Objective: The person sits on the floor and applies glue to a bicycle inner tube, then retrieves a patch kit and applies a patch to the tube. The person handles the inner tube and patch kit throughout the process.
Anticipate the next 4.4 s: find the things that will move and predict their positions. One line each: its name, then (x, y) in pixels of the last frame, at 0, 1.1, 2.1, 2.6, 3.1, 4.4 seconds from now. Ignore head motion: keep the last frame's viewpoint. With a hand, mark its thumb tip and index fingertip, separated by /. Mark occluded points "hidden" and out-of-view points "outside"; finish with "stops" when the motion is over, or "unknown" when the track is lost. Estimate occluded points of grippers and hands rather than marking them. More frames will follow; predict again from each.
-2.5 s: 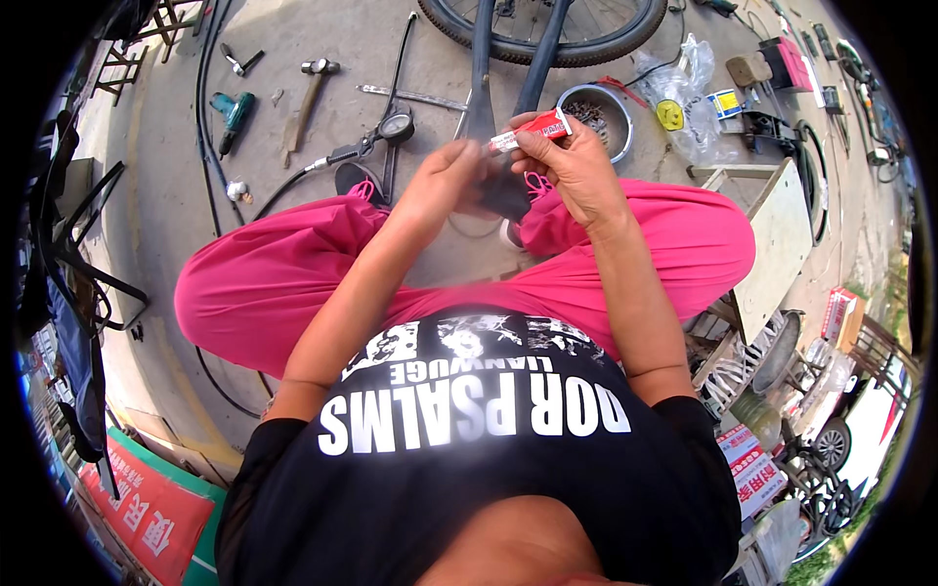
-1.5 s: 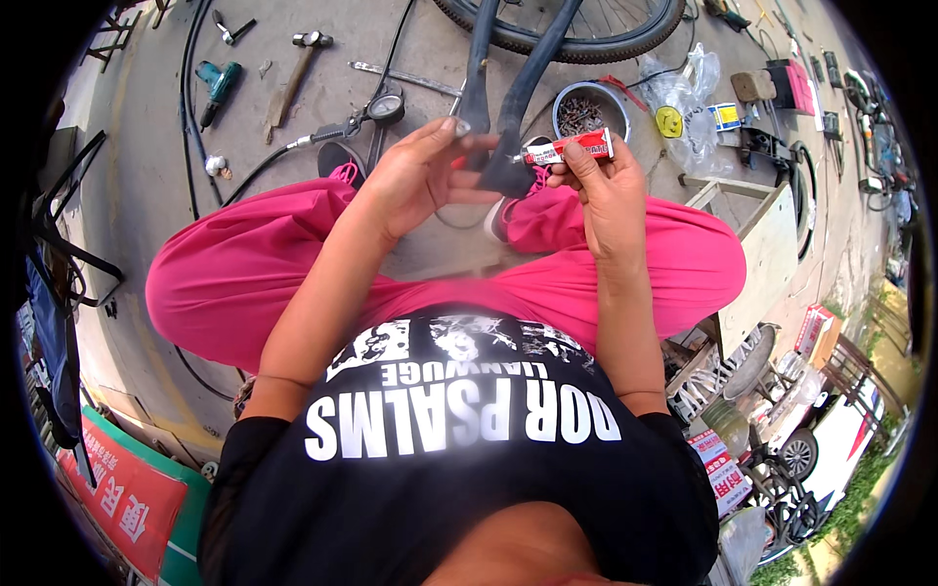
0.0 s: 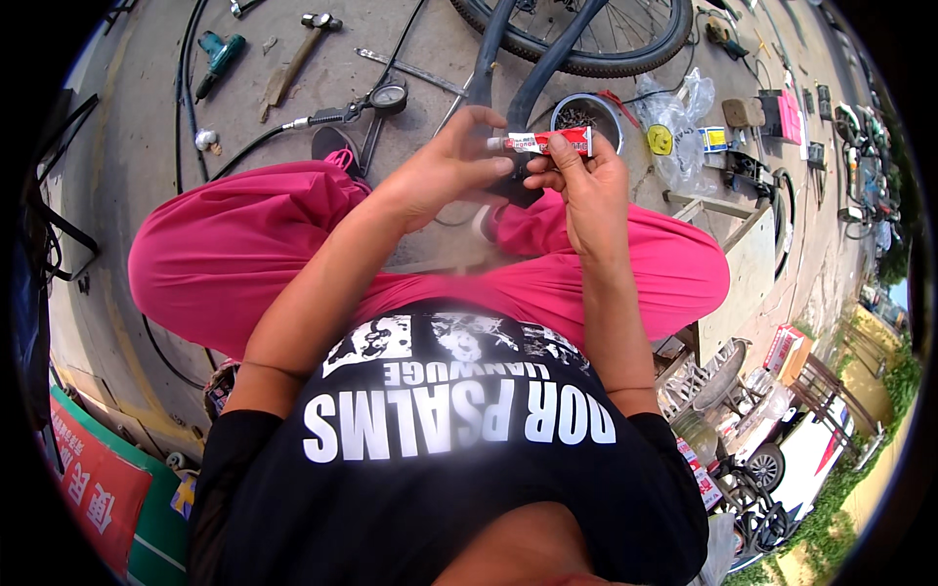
red and white glue tube: (548, 142) (579, 143) stops
black bicycle inner tube: (516, 173) (522, 160) (507, 131) stops
left hand: (500, 139)/(503, 150) (461, 103)/(502, 116) (481, 105)/(508, 121) (480, 110)/(506, 124) (477, 109)/(499, 123) (482, 116)/(505, 127)
right hand: (558, 134)/(550, 138) (573, 145)/(539, 167) (559, 208)/(562, 202) (538, 209)/(545, 208) stops

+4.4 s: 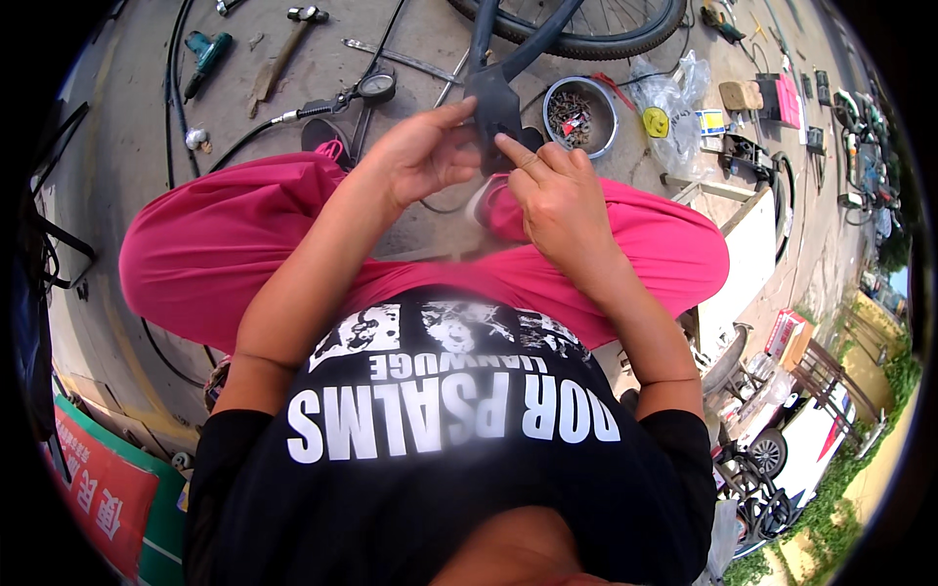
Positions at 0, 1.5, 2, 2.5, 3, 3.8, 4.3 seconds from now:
right hand: (526, 195)/(529, 191) (530, 202)/(539, 200) (520, 204)/(524, 197) (533, 203)/(542, 204) (538, 211)/(548, 214) (539, 208)/(545, 210) (534, 197)/(544, 200)

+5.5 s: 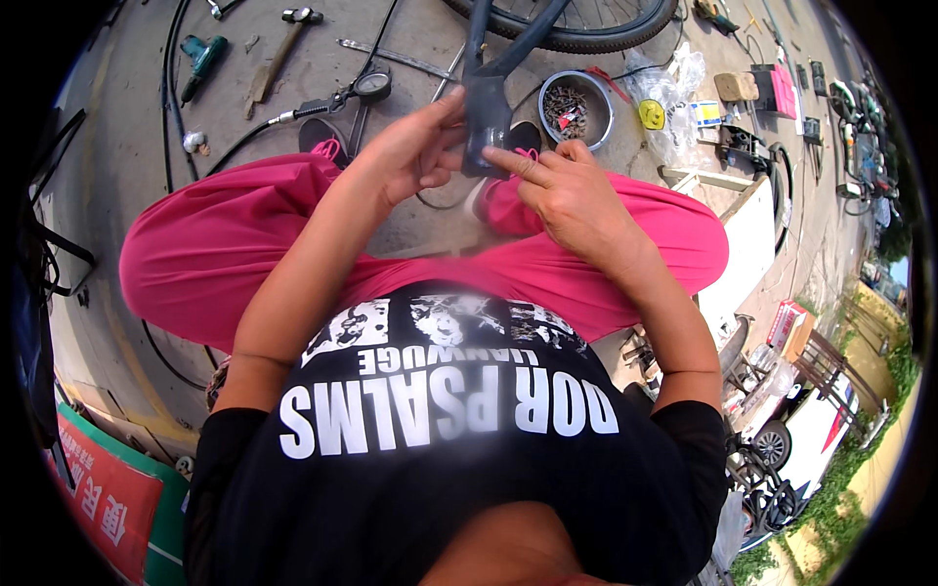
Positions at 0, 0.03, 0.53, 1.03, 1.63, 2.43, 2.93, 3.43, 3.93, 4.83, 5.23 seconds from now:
black bicycle inner tube: (485, 122) (484, 121) (475, 117) (494, 90) (483, 84) (468, 89) (484, 90) (503, 106) (506, 105) (460, 78) (439, 71)
left hand: (458, 88)/(485, 115) (458, 88)/(484, 115) (441, 75)/(480, 107) (461, 103)/(452, 87) (460, 130)/(430, 126) (451, 107)/(452, 124) (462, 131)/(453, 138) (470, 130)/(458, 106) (471, 123)/(473, 125) (432, 110)/(432, 119) (415, 106)/(414, 121)
right hand: (535, 197)/(542, 199) (531, 202)/(538, 203) (544, 93)/(526, 102) (550, 57)/(548, 61) (520, 44)/(525, 61) (503, 24)/(517, 40) (529, 59)/(516, 76) (556, 95)/(548, 98) (562, 82)/(552, 83) (553, 104)/(552, 109) (561, 115)/(569, 127)

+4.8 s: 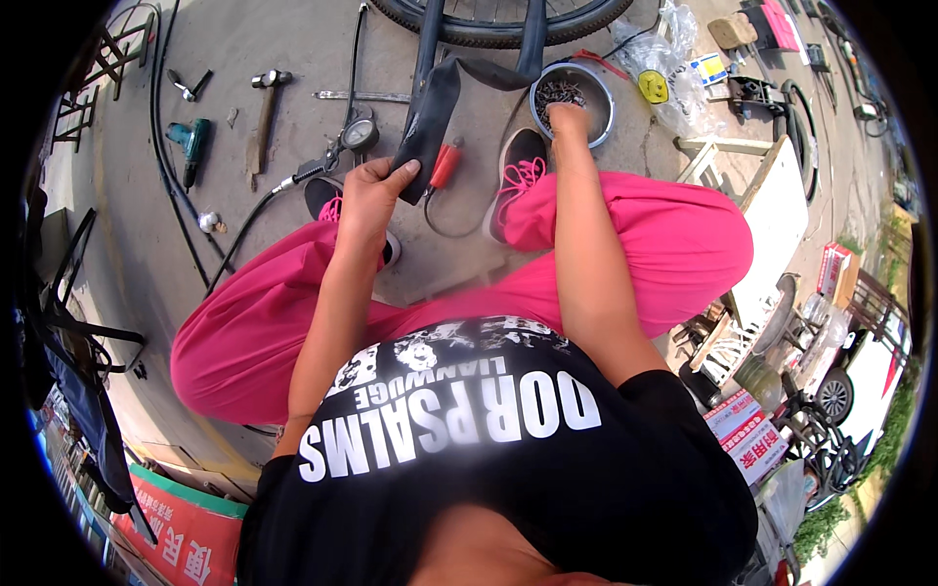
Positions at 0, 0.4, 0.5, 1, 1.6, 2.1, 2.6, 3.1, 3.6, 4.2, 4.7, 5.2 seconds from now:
red and white glue tube: hidden (572, 107) (574, 108) (487, 105) (458, 192) (455, 179) (475, 164) (478, 163) (480, 162) (480, 159) (467, 167) (487, 169)
black bicycle inner tube: (431, 120) (408, 119) (405, 118) (411, 132) (433, 148) (433, 149) (426, 173) (425, 178) (427, 178) stops
small clear glue cap: hidden hidden hidden hidden hidden (419, 181) (411, 183) (405, 183) (406, 182) (408, 182) (418, 179) (443, 183)
left hand: (413, 163)/(417, 170) (395, 164)/(399, 178) (394, 163)/(399, 177) (397, 174)/(386, 165) (413, 186)/(419, 185) (408, 178)/(416, 183) (401, 175)/(412, 185) (393, 175)/(410, 188) (394, 174)/(411, 188) (393, 173)/(412, 187) (406, 172)/(423, 181) (433, 182)/(436, 189)
right hand: (544, 104)/(545, 108) (558, 109)/(570, 118) (568, 109)/(574, 117) (495, 120)/(493, 120) (469, 206)/(469, 195) (471, 191)/(466, 185) (489, 168)/(480, 166) (484, 165)/(482, 171) (486, 163)/(485, 168) (488, 161)/(485, 158) (481, 176)/(476, 173) (496, 174)/(485, 176)

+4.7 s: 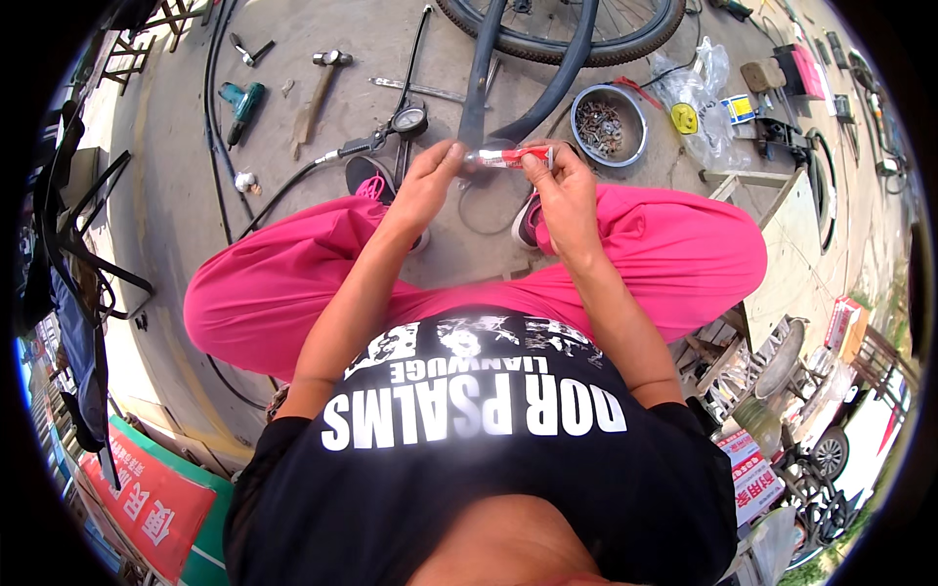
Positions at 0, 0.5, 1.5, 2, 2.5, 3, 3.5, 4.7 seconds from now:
red and white glue tube: (513, 155) (531, 161) (605, 124) stops
black bicycle inner tube: (476, 157) (481, 152) (485, 157) (465, 135) (492, 137) (486, 123) stops
small clear glue cap: (467, 157) (490, 163) hidden hidden hidden hidden hidden hidden
left hand: (458, 147)/(471, 160) (482, 159)/(482, 169) (444, 130)/(453, 165) (391, 98)/(412, 130) (439, 114)/(470, 132) (439, 121)/(470, 121) (441, 127)/(479, 123) (446, 133)/(481, 129)
right hand: (528, 159)/(523, 156) (542, 157)/(532, 159) (572, 147)/(574, 123) (515, 145)/(519, 136) (540, 155)/(544, 144) (558, 148)/(554, 131) (523, 189)/(521, 188) (507, 190)/(507, 190)

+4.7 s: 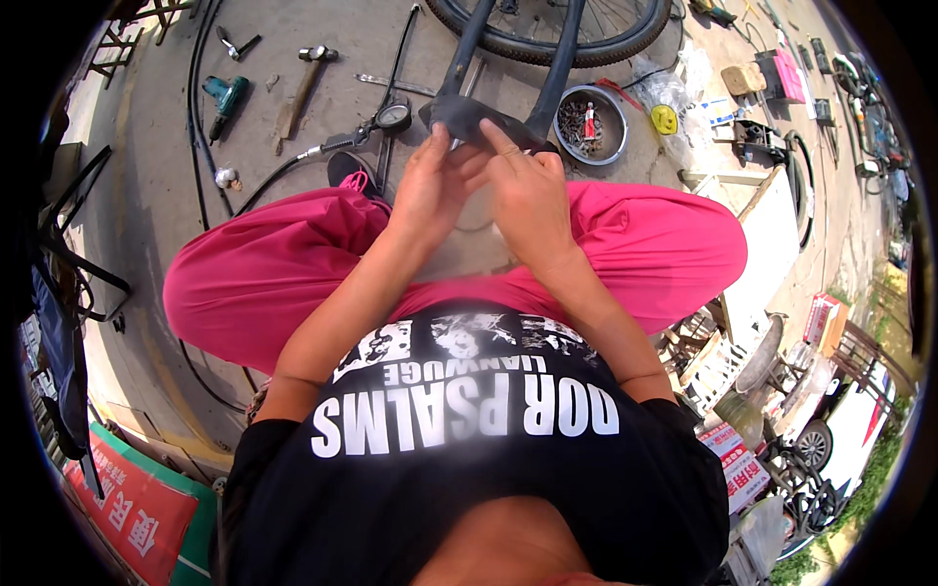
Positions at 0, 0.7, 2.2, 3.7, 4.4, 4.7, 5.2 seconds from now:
right hand: (495, 182)/(495, 182) (497, 183)/(497, 177) (490, 188)/(491, 184) (535, 149)/(519, 147) (541, 138)/(528, 132) (532, 175)/(525, 172) (512, 191)/(504, 182)

